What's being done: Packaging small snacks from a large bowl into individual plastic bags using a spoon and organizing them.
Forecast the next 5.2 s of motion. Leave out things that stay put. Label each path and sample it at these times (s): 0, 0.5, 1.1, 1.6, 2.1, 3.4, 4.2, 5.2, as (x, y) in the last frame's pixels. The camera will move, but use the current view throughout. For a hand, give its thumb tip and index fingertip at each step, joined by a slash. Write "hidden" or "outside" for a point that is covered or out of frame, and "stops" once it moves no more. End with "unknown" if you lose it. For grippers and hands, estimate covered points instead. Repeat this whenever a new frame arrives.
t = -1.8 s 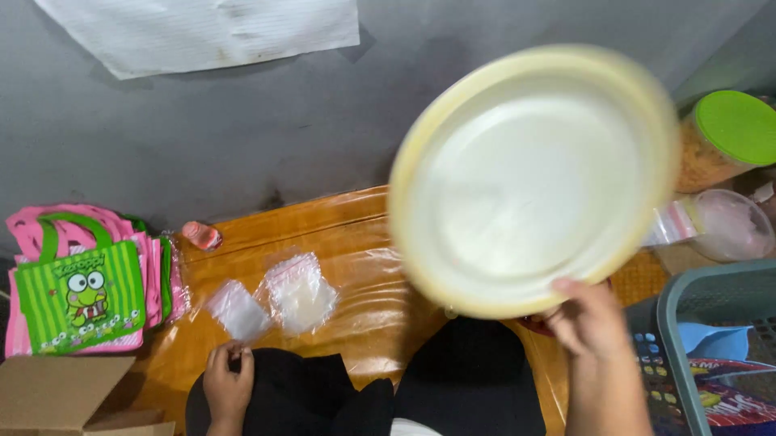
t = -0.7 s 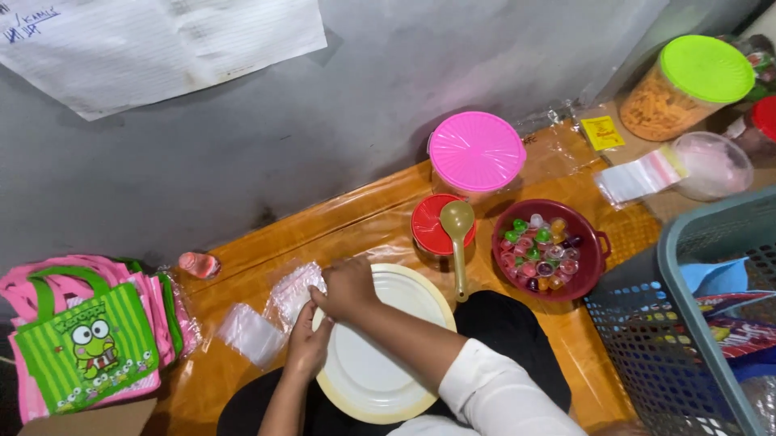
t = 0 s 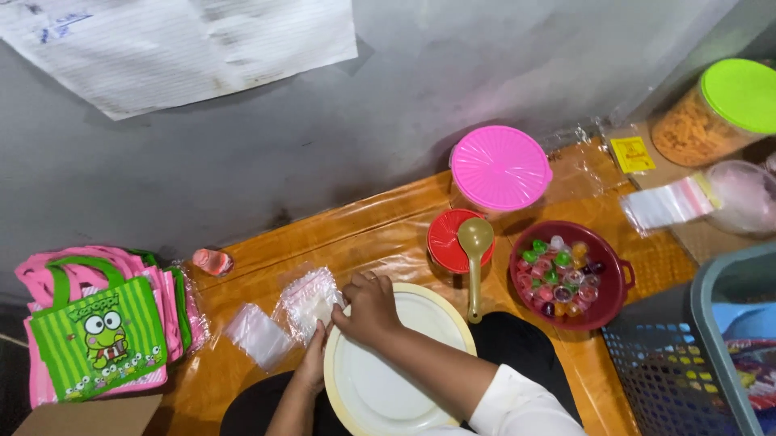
white plastic snack tub: hidden (359, 345) (400, 353) (399, 351) (399, 346) (414, 346) (412, 339) (402, 349)
round white lid: (399, 361) (412, 379) (569, 229) (503, 172) (501, 165) stops
left hand: (326, 324)/(346, 308) (344, 326)/(352, 306) (342, 323)/(348, 305) (339, 324)/(344, 306) (340, 323)/(346, 304) (312, 334)/(317, 329) (266, 324)/(263, 318) (309, 329)/(288, 318)
right hand: (338, 305)/(347, 307) (339, 346)/(371, 320) (589, 251)/(615, 254) (484, 214)/(489, 212) (464, 235)/(461, 226) (426, 311)/(427, 305) (424, 311)/(427, 306) (420, 313)/(423, 307)

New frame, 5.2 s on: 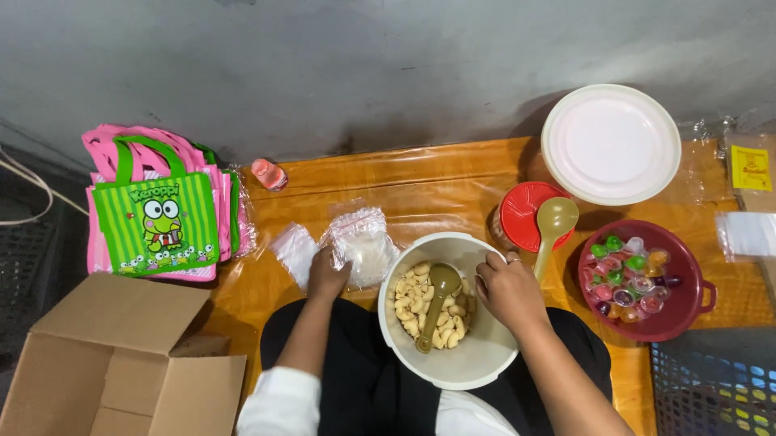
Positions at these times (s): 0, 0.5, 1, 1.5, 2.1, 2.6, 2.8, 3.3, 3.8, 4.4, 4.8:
small clear plastic bag: (361, 252) (360, 249) (364, 254) (373, 292) (438, 321) (445, 322) (436, 320) (420, 352) (440, 356) (411, 281) (395, 290)
left hand: (352, 264)/(333, 248) (348, 255)/(335, 250) (346, 252)/(347, 236) (342, 312)/(344, 280) (426, 322)/(428, 299) (428, 304)/(413, 306) (423, 299)/(418, 308) (424, 323)/(443, 299) (450, 392)/(469, 325) (429, 300)/(413, 247) (415, 319)/(394, 251)
right hand: (478, 280)/(482, 275) (476, 278)/(479, 272) (477, 279)/(479, 274) (484, 283)/(477, 272) (456, 330)/(439, 312) (470, 327)/(468, 317) (479, 336)/(465, 337) (450, 338)/(441, 334) (439, 394)/(454, 396) (463, 322)/(446, 302) (433, 333)/(427, 326)

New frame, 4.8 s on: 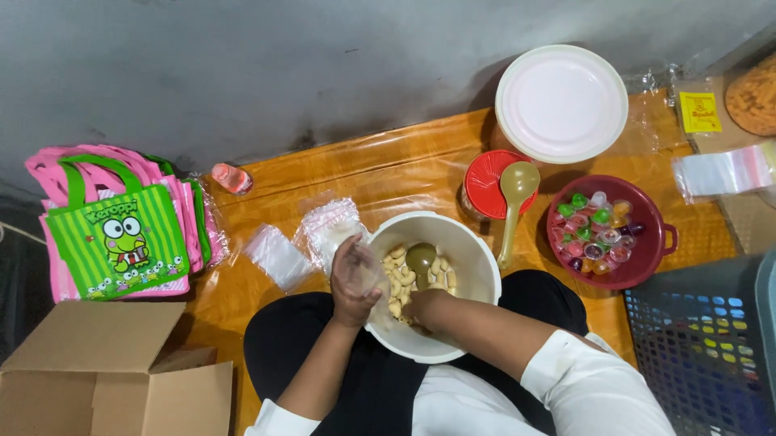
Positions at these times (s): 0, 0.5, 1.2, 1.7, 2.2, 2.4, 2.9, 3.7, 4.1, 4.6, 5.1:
olive green plastic spoon: (422, 271) (423, 274) (425, 282) (481, 268) (489, 256) (501, 253) (462, 297) (419, 273) (455, 283) (505, 264) (464, 271)
small clear plastic bag: (361, 270) (365, 256) (375, 262) (383, 265) (398, 286) (400, 289) (403, 290) (386, 285) (385, 288) (398, 291) (400, 290)
left hand: (384, 295)/(358, 232) (382, 264)/(347, 226) (404, 285)/(360, 227) (404, 280)/(374, 232) (414, 303)/(390, 256) (422, 313)/(391, 259) (423, 312)/(394, 259) (406, 301)/(375, 252) (407, 300)/(373, 255) (417, 307)/(390, 261) (419, 306)/(391, 258)
right hand: (416, 311)/(410, 305) (419, 272)/(414, 259) (419, 259)/(425, 258) (514, 235)/(508, 241) (531, 228)/(525, 233) (551, 229)/(545, 235) (505, 301)/(508, 294) (417, 285)/(427, 282) (467, 254)/(467, 272) (570, 234)/(545, 241) (515, 270)/(501, 261)

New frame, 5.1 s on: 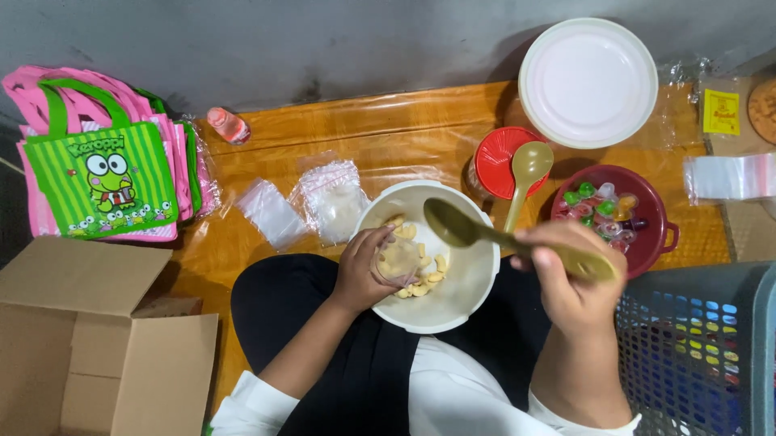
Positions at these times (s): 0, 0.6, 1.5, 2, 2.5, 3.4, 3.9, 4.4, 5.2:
olive green plastic spoon: (509, 242) (426, 258) (436, 269) (471, 258) (500, 260) (428, 268) (427, 263) (425, 269) (437, 258)
right hand: (528, 251)/(513, 241) (431, 266)/(432, 256) (422, 257)/(429, 257) (495, 215)/(488, 230) (531, 263)/(522, 260) (428, 276)/(426, 269) (423, 277)/(426, 271) (415, 264)/(424, 267) (435, 220)/(437, 238)

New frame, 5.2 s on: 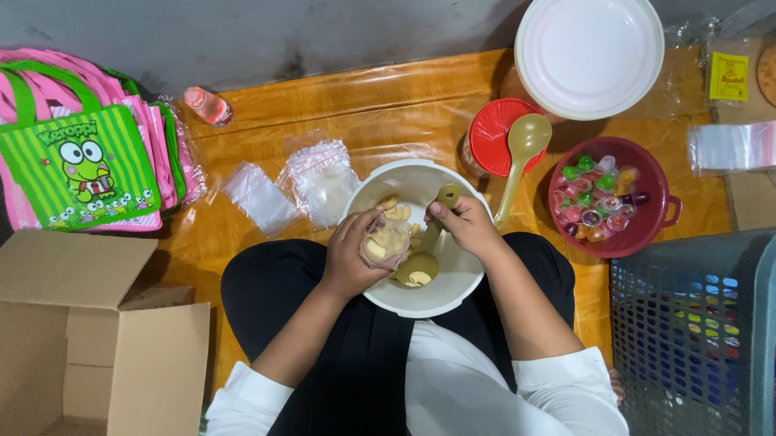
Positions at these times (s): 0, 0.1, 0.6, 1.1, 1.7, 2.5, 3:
olive green plastic spoon: (429, 240) (430, 237) (438, 254) (464, 254) (470, 265) (404, 216) (404, 219)
small clear plastic bag: (384, 241) (384, 241) (384, 239) (385, 240) (387, 243) (364, 234) (369, 232)
left hand: (402, 256)/(381, 207) (401, 256)/(381, 207) (402, 255)/(380, 206) (404, 255)/(382, 205) (406, 260)/(378, 205) (371, 236)/(359, 201) (383, 238)/(362, 200)
right hand: (427, 200)/(429, 219) (431, 196)/(431, 215) (442, 218)/(440, 238) (499, 207)/(481, 225) (502, 305)/(498, 273) (404, 210)/(402, 207) (411, 196)/(410, 200)

